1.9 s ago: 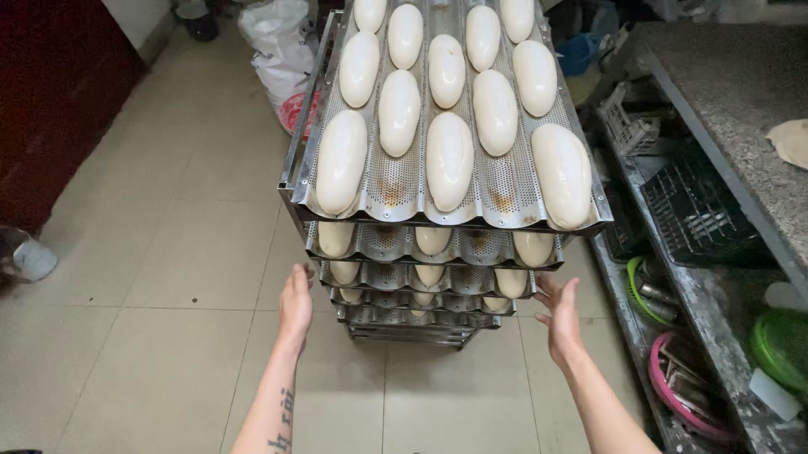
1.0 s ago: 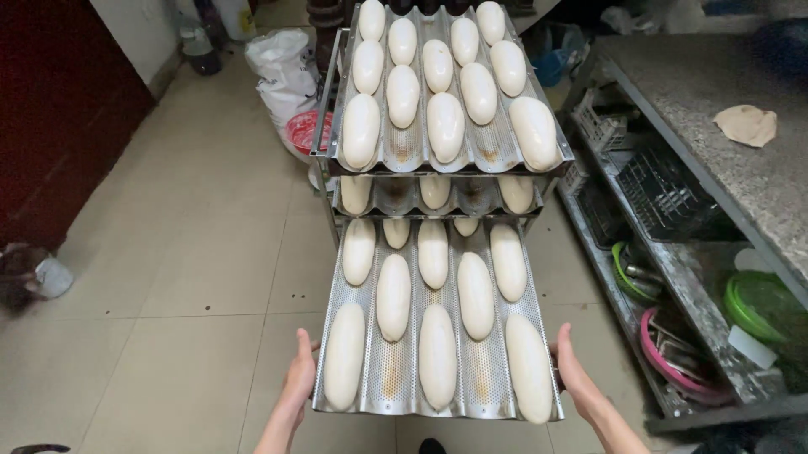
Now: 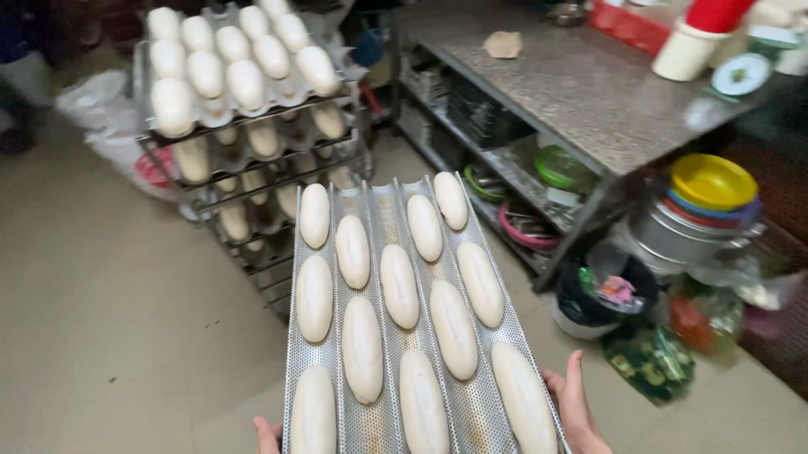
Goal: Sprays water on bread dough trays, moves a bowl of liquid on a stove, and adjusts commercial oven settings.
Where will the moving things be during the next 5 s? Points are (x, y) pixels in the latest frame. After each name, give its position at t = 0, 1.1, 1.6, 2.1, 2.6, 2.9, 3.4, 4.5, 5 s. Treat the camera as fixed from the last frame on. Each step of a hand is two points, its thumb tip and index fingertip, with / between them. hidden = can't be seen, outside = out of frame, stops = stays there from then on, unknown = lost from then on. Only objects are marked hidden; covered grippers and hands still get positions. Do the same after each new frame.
perforated metal tray of dough loaves: (404, 306) outside hidden hidden hidden hidden hidden hidden hidden
left hand: (260, 404)/(297, 408) outside outside outside outside outside unknown

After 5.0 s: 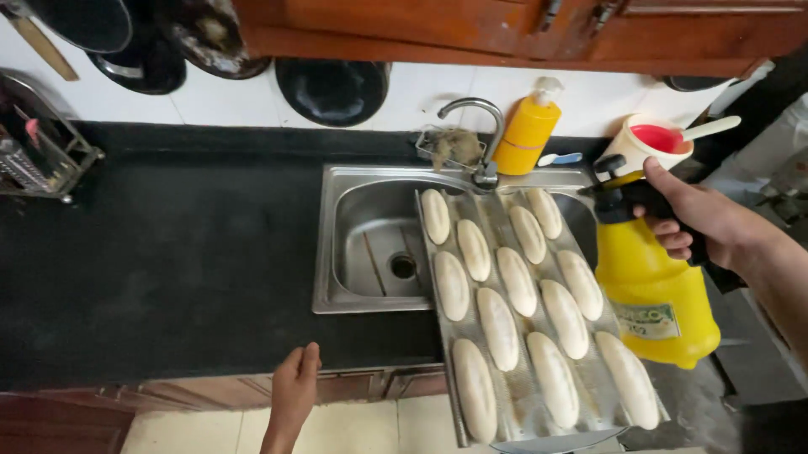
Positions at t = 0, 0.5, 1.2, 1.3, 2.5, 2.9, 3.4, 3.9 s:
yellow pump sprayer with black handle: (648, 275) (594, 252) (723, 342) (688, 362) outside outside (327, 443) (216, 275)
left hand: (315, 349)/(318, 371) (316, 396)/(319, 412) (336, 406)/(338, 425) (335, 416)/(338, 418) outside outside outside outside
right hand: (651, 156)/(644, 214) (600, 156)/(594, 186) (708, 235)/(699, 271) (682, 251)/(675, 290) (681, 447)/outside outside (344, 362)/(349, 408) (216, 255)/(215, 254)

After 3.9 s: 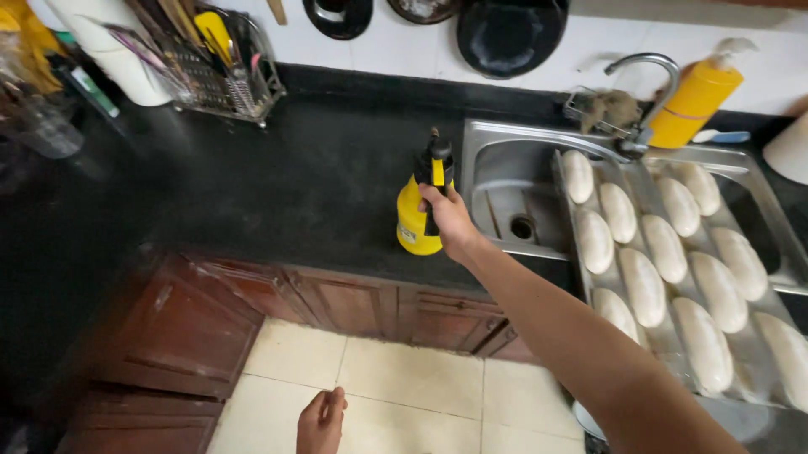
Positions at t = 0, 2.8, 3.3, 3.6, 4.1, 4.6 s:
perforated metal tray of dough loaves: (669, 265) outside hidden hidden hidden hidden
left hand: (340, 392)/(346, 412) (709, 423)/outside outside outside unknown
right hand: (427, 190)/(423, 190) outside unknown

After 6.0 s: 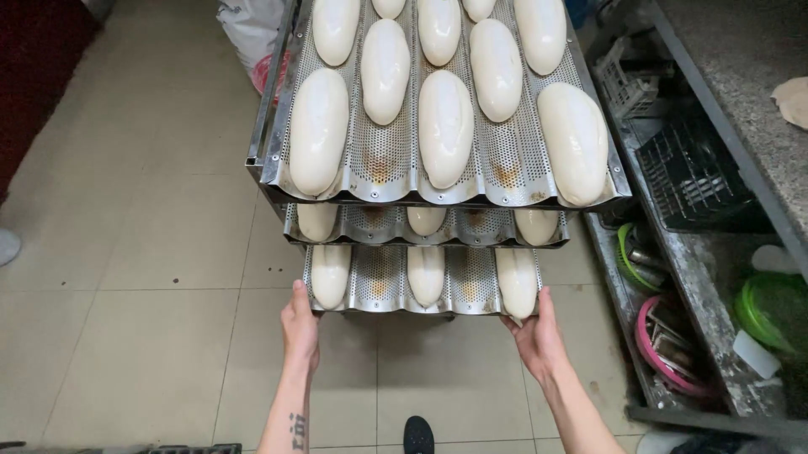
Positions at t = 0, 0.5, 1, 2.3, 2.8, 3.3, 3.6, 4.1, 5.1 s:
perforated metal tray of dough loaves: (425, 275) (422, 263) (445, 259) (445, 259) (445, 259) (445, 259) hidden hidden hidden
perforated metal tray of dough loaves: (417, 196) (417, 196) (417, 196) (432, 353) outside outside outside hidden hidden
left hand: (297, 285)/(318, 284) (304, 249)/(323, 260) (288, 280)/(296, 285) outside unknown
right hand: (546, 287)/(519, 281) (540, 256)/(520, 254) (555, 277)/(527, 278) outside outside outside unknown

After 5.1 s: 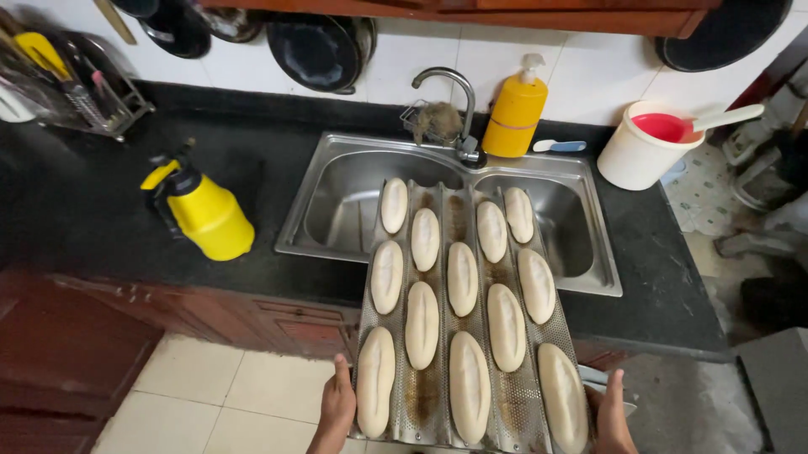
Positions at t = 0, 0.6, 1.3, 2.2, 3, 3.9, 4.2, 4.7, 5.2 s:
perforated metal tray of dough loaves: (462, 300) (464, 287) (459, 282) stops
yellow pump sprayer with black handle: (205, 212) (205, 212) (205, 212) (277, 240) (594, 258) (618, 298) (518, 311) (605, 416) (445, 439)
left hand: (339, 360)/(362, 386) (350, 341)/(366, 362) (225, 329)/(247, 336) (172, 340)/(194, 338) (285, 312)/(299, 318) (302, 318)/(316, 328) (304, 328)/(317, 332) (275, 334)/(288, 344) (277, 351)/(290, 347)
right hand: (617, 372)/(564, 386) (605, 356)/(557, 371) (364, 241)/(364, 238) (331, 156)/(301, 195) (599, 162)/(591, 198) (621, 199)/(609, 233) (553, 216)/(539, 250) (636, 300)/(616, 333) (522, 342)/(498, 376)

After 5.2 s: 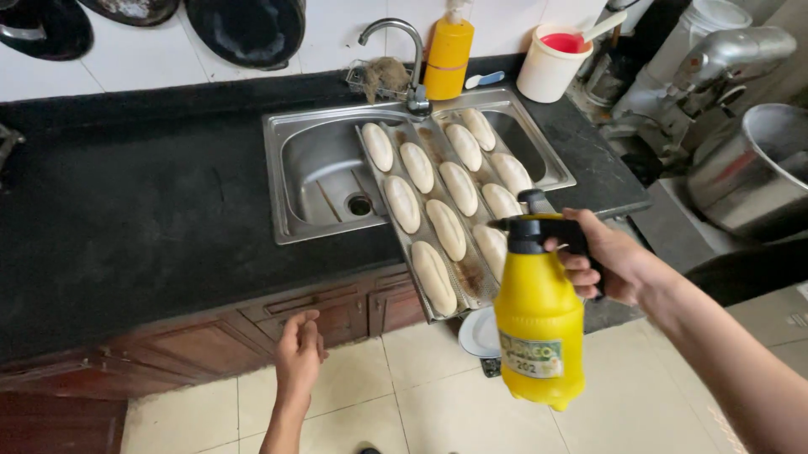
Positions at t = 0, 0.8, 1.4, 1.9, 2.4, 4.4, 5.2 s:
perforated metal tray of dough loaves: (465, 203) (465, 203) (465, 203) (465, 203) (465, 203) (671, 347) outside
yellow pump sprayer with black handle: (538, 313) (512, 349) (328, 209) (212, 214) (178, 208) hidden hidden
left hand: (311, 324)/(320, 316) (320, 347)/(331, 344) (249, 389)/(261, 387) (208, 437)/(220, 432) (258, 348)/(274, 353) unknown
right hand: (571, 209)/(561, 245) (529, 251)/(518, 288) (332, 156)/(336, 174) (215, 196)/(217, 195) (314, 163)/(315, 167) outside unknown

